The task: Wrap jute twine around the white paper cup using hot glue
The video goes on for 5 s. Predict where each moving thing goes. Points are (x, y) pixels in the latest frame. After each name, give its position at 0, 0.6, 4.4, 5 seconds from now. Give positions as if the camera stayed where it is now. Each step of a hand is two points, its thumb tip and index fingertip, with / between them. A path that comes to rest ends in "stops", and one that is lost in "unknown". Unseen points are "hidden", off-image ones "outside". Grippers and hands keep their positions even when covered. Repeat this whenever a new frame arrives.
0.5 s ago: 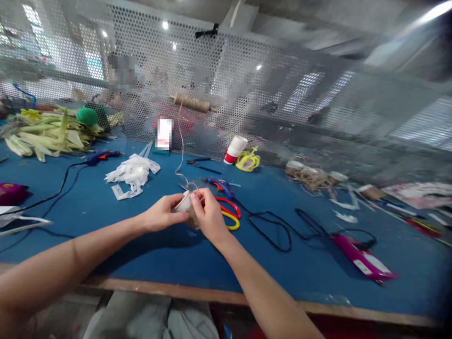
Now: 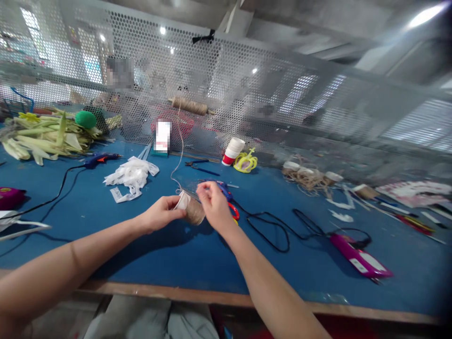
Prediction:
blue hot glue gun: (224, 189) (219, 178) (214, 200) (215, 198)
right hand: (199, 187)/(199, 188) (222, 188)/(223, 182) (211, 208)/(209, 209) (212, 205)/(212, 206)

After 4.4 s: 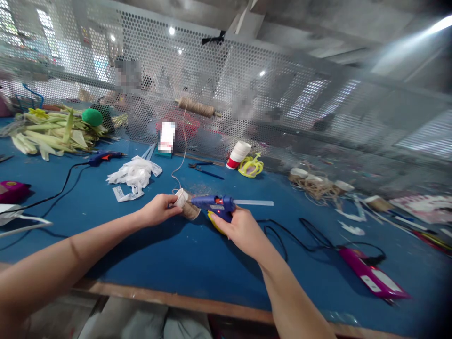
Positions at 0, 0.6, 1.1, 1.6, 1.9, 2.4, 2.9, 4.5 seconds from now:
blue hot glue gun: (217, 204) (218, 203) (216, 199) (219, 183) (211, 183) hidden hidden (218, 190)
jute twine strand: (182, 161) (182, 161) (182, 161) (182, 161) (182, 161) (189, 159) (195, 161) (182, 159)
right hand: (213, 213)/(212, 214) (215, 210)/(214, 211) (213, 207)/(214, 211) (218, 183)/(221, 192) (208, 182)/(211, 181) (196, 188)/(197, 192) (199, 189)/(201, 191) (193, 196)/(193, 198)

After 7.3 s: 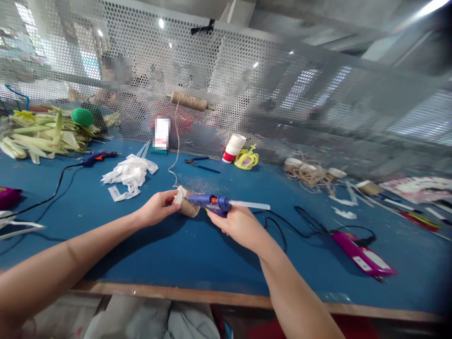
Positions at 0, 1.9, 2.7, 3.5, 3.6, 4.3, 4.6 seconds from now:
twine-wrapped white paper cup: (186, 202) hidden (196, 213) (195, 212) (195, 212) (196, 210) (199, 217)
blue hot glue gun: (212, 202) (218, 193) (223, 177) hidden hidden (221, 182) (221, 182)
small corn husk flower: hidden (181, 186) (181, 186) (164, 174) (154, 155) (98, 164) (98, 164)
right hand: (212, 212)/(214, 222) (213, 203)/(217, 212) (221, 179)/(220, 188) (181, 171)/(180, 173) (171, 156)/(169, 155) (195, 178)/(190, 193) (198, 186)/(186, 200)

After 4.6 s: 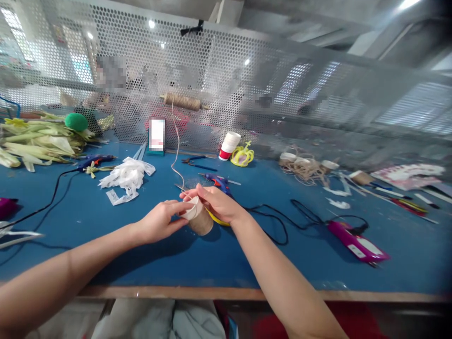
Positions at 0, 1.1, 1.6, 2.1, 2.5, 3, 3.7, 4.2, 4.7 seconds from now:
twine-wrapped white paper cup: (198, 216) (195, 212) (194, 212) (194, 210) (193, 210) (192, 208) (187, 209) (190, 211) hidden
left hand: (188, 221)/(195, 213) (187, 212)/(192, 203) (187, 210)/(192, 203) (187, 210)/(192, 202) (192, 219)/(191, 212) (198, 215)/(196, 210) (191, 211)/(190, 211) (191, 215)/(191, 216) unknown
right hand: (195, 186)/(184, 200) (197, 190)/(201, 196) (197, 190)/(202, 196) (197, 187)/(201, 197) (196, 189)/(200, 198) (193, 190)/(197, 196) (187, 196)/(192, 201) (188, 196)/(193, 201) (208, 180)/(207, 185)

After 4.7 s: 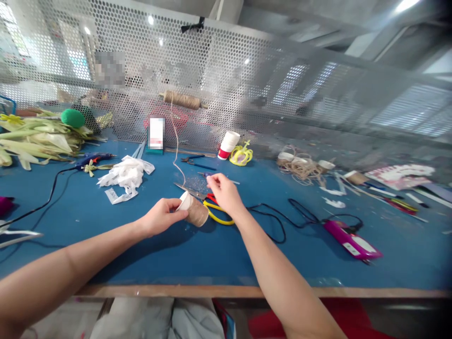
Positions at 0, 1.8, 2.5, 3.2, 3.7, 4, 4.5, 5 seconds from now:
blue hot glue gun: (212, 178) (216, 197) (216, 200) (219, 198) (219, 198) (224, 194) stops
right hand: (207, 179)/(207, 184) (211, 206)/(207, 208) (212, 208)/(209, 211) (215, 207)/(214, 211) (214, 207)/(212, 210) (217, 203)/(215, 204) (217, 204)/(219, 211) (216, 204)/(216, 208)

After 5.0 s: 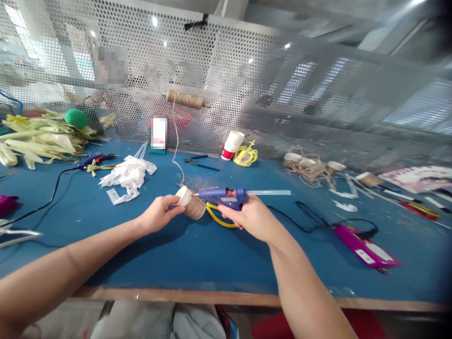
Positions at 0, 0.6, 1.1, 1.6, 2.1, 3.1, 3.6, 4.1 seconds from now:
twine-wrapped white paper cup: (191, 202) (191, 203) (193, 203) (193, 203) (194, 206) (199, 212) stops
blue hot glue gun: (227, 197) (225, 195) (228, 187) (218, 176) (216, 181) stops
jute twine strand: (175, 153) (175, 153) (175, 153) (175, 153) (176, 153) (185, 150) stops
left hand: (184, 208)/(184, 210) (184, 208)/(183, 212) (185, 208)/(184, 212) (184, 209)/(182, 213) (186, 211)/(184, 216) (190, 215)/(192, 218) (190, 216)/(194, 216) (192, 225)/(194, 212)
right hand: (219, 206)/(219, 211) (219, 204)/(222, 211) (220, 195)/(228, 206) (215, 177)/(219, 185) (182, 179)/(178, 193) (199, 186)/(201, 193) (197, 188)/(203, 197) (198, 189)/(203, 199)

